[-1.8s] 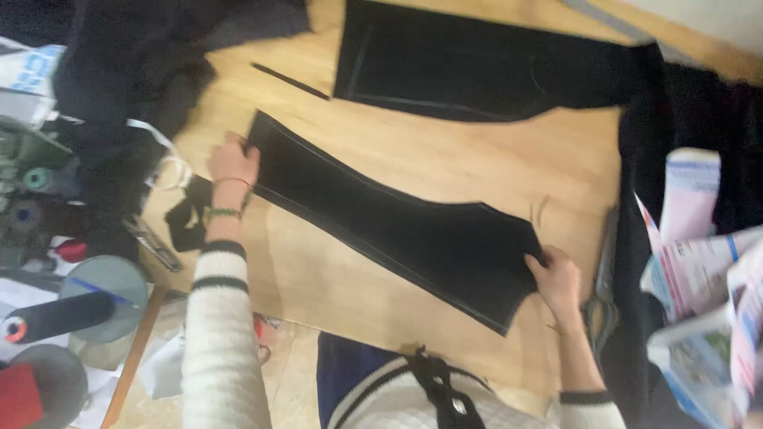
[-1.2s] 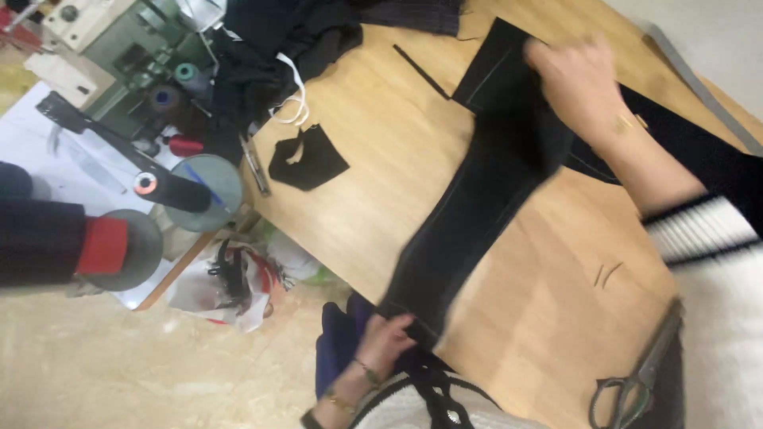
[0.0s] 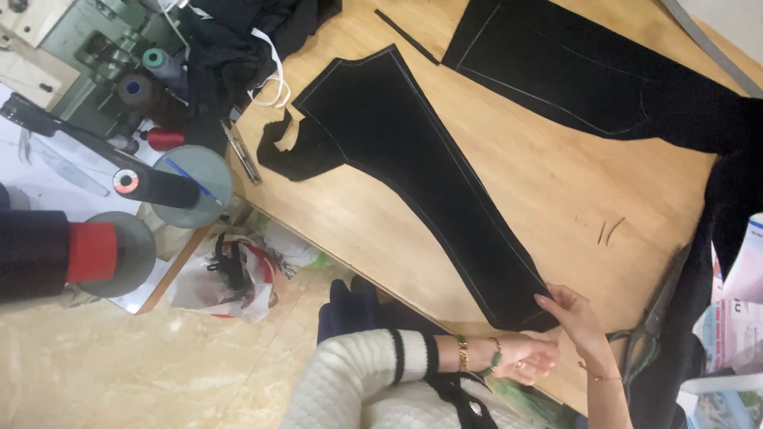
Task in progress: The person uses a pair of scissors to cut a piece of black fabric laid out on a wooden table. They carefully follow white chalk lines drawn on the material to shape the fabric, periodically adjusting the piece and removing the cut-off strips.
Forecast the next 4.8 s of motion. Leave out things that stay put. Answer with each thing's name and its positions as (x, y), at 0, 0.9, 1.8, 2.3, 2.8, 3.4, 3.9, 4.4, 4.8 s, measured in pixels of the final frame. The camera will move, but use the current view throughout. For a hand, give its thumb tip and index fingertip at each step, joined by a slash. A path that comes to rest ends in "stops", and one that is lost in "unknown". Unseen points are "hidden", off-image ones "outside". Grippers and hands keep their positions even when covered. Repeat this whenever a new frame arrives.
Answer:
chalk-marked black fabric panel: (427, 181) (431, 189) (432, 177) (428, 177) (425, 180) (429, 180) (418, 167) (436, 175) (455, 202)
small black fabric scrap with hole: (294, 151) (257, 141) (267, 147) stops
left hand: (562, 344)/(558, 360) (319, 163)/(288, 140) (400, 130)/(397, 120) (396, 120)/(386, 109) (395, 122)/(373, 105) (394, 129)/(380, 115) (461, 224)/(454, 199) (507, 349)/(505, 328) (520, 387)/(519, 371)
right hand: (537, 297)/(536, 292) (551, 304)/(563, 294) (496, 305)/(508, 291) (507, 316)/(523, 305) (523, 318)/(536, 307) (519, 317)/(536, 306) (509, 327)/(515, 317) (630, 353)/(652, 341) (628, 365)/(653, 343)

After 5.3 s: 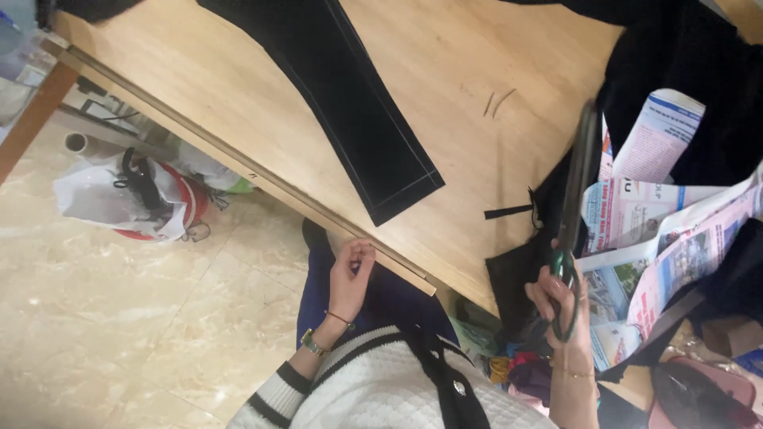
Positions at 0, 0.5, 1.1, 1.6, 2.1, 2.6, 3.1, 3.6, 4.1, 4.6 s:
chalk-marked black fabric panel: (324, 72) (319, 63) (312, 63) (314, 47) (314, 47) (314, 47) (314, 47) (342, 76) stops
large green-handled tailor scissors: (570, 238) (498, 293) (491, 309) (494, 296) (489, 284) (489, 280) (501, 264) stops
left hand: (374, 253)/(371, 243) (390, 226)/(380, 209) (420, 242)/(419, 238) (443, 281)/(445, 279) (425, 272)/(428, 270) (410, 265)/(415, 261) (452, 278)/(454, 274) (422, 213)/(423, 206) (427, 197)/(431, 192) (427, 192)/(433, 191)
right hand: (550, 278)/(554, 255) (515, 312)/(504, 298) (534, 329)/(475, 333) (541, 312)/(472, 320) (531, 298)/(469, 302) (525, 293)/(476, 285) (543, 281)/(487, 279) (545, 274)/(491, 278) (543, 282)/(491, 283) (542, 284)/(490, 283)

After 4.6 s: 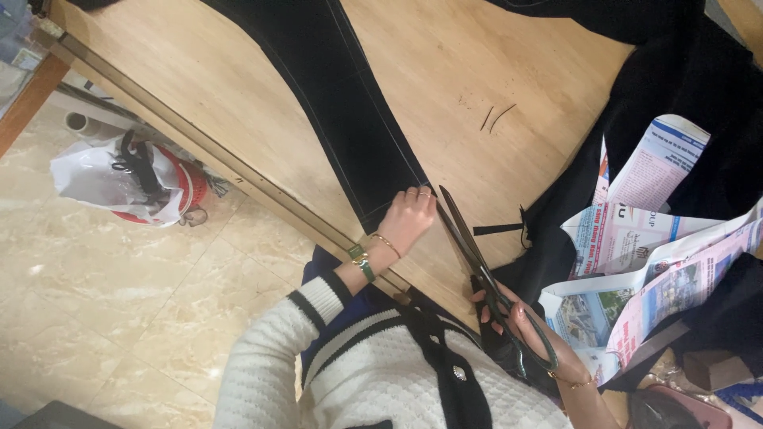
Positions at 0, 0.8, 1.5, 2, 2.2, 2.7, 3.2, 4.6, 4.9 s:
chalk-marked black fabric panel: (327, 77) (322, 67) (314, 67) (317, 69) (321, 72) (324, 75) (322, 75) (311, 71) (309, 69)
large green-handled tailor scissors: (485, 279) (482, 276) (478, 276) (482, 274) (480, 272) (468, 258) (468, 256) (459, 238) (445, 225)
left hand: (418, 199)/(424, 198) (415, 208)/(412, 201) (407, 217)/(420, 206) (390, 199)/(420, 194) (395, 202)/(424, 195) (392, 203)/(422, 194) (393, 202)/(423, 195) (385, 201)/(422, 196) (384, 201)/(422, 197)
right hand: (520, 306)/(471, 297) (508, 301)/(478, 271) (507, 296)/(469, 272) (517, 299)/(470, 282) (509, 301)/(467, 290) (479, 282)/(463, 245) (475, 271)/(460, 247) (463, 253)/(453, 227) (444, 231)/(435, 202)

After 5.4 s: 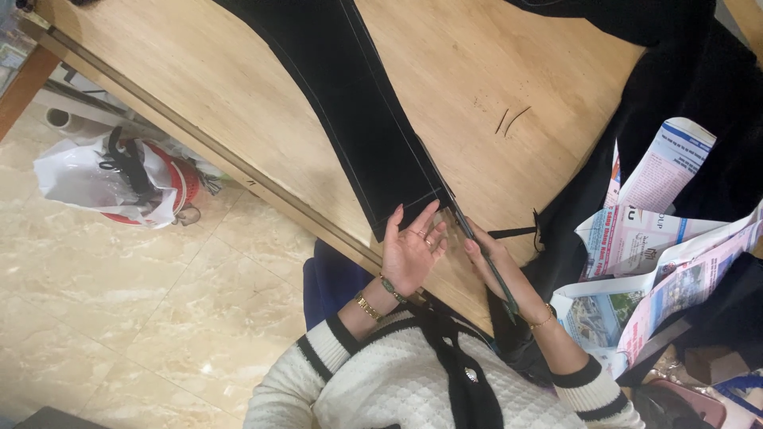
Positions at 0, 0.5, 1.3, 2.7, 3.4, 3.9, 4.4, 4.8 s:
chalk-marked black fabric panel: (339, 81) (336, 79) (337, 79) (330, 75) (327, 67) (328, 68) (317, 54) (317, 54)
large green-handled tailor scissors: (470, 232) (454, 211) (443, 197) (428, 173) (409, 149) stops
left hand: (399, 208)/(437, 202) (396, 208)/(434, 203) (393, 208)/(429, 207) (393, 205)/(417, 211) (397, 206)/(415, 214) (394, 205)/(413, 213) (412, 204)/(416, 198) (261, 42)/(187, 2)
right hand: (463, 238)/(458, 212) (451, 217)/(444, 190) (444, 204)/(437, 184) (421, 176)/(417, 163) (402, 153)/(405, 140) (407, 152)/(396, 164) (414, 154)/(402, 161) (416, 160)/(406, 176)

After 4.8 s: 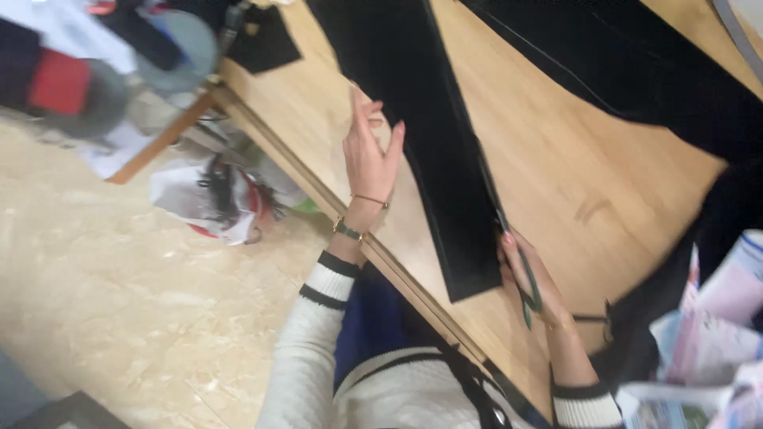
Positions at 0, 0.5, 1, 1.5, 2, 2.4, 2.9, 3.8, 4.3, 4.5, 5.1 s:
large green-handled tailor scissors: (503, 226) (506, 230) (500, 229) (500, 228) (501, 228) (502, 228) (507, 224) (518, 233) (516, 232) (515, 232) (508, 229)
left hand: (399, 123)/(355, 90) outside (391, 133)/(391, 123) (394, 107)/(381, 84) (383, 101)/(373, 88) (295, 16)/outside (339, 20)/(336, 5) (501, 233)/(480, 217) (499, 213)/(482, 200) (500, 212)/(480, 201) (480, 196)/(471, 187)
right hand: (507, 235)/(491, 246) (505, 233)/(498, 249) (498, 233)/(491, 252) (495, 235)/(493, 257) (496, 234)/(487, 252) (500, 231)/(496, 251) (508, 231)/(501, 244) (517, 234)/(512, 256) (514, 234)/(510, 258) (513, 236)/(511, 258) (514, 233)/(491, 244)

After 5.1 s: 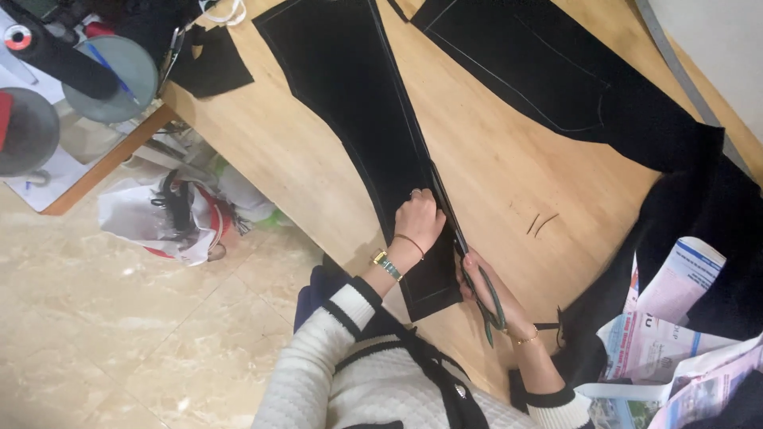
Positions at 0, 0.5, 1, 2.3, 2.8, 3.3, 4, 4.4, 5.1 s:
chalk-marked black fabric panel: (376, 137) (364, 150) (364, 150) (379, 146) (377, 135) (380, 146) (372, 145) (376, 141) (371, 134)
large green-handled tailor scissors: (463, 248) (468, 247) (464, 253) (477, 252) (491, 287) (473, 258) (504, 277) (487, 276) (451, 223)
left hand: (438, 213)/(428, 204) (212, 17)/outside (278, 52)/(245, 70) (447, 225)/(434, 217) (444, 231)/(446, 220) (448, 236)/(452, 233) (446, 252)/(443, 235) (428, 241)/(429, 235) (428, 246)/(428, 240)
right hand: (467, 252)/(448, 262) (468, 251)/(459, 261) (467, 258)/(457, 269) (479, 259)/(463, 236) (520, 305)/(499, 284) (538, 288)/(477, 313) (523, 295)/(480, 262) (499, 287)/(474, 255) (445, 224)/(441, 203)

